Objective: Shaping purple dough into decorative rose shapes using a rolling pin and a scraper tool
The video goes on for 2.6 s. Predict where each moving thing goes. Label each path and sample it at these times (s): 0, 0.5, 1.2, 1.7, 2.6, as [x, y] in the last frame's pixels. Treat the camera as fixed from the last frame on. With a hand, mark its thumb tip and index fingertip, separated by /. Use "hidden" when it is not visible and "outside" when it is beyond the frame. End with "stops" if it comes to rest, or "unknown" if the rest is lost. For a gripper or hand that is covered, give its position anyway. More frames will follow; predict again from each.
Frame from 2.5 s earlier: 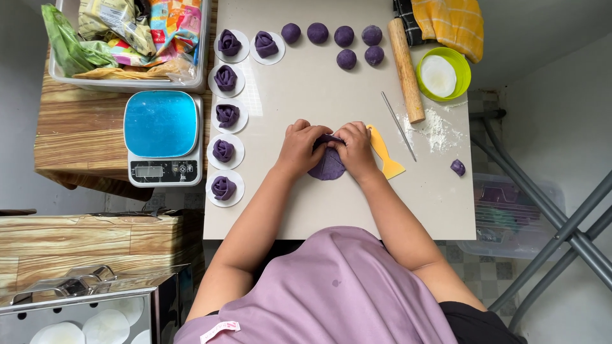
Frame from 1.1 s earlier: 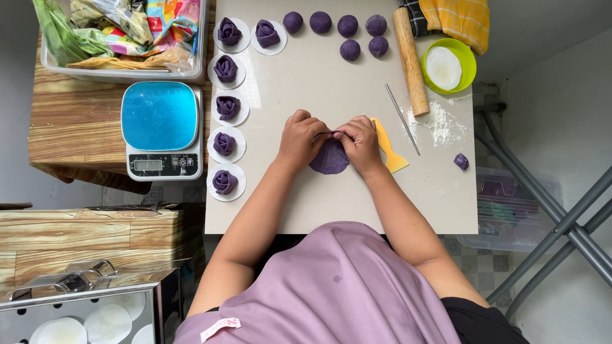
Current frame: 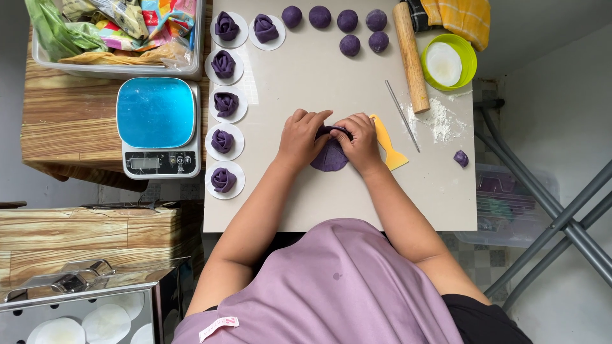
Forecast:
left hand: [325, 135]/[329, 115] [324, 133]/[326, 124] [321, 139]/[322, 131] stops

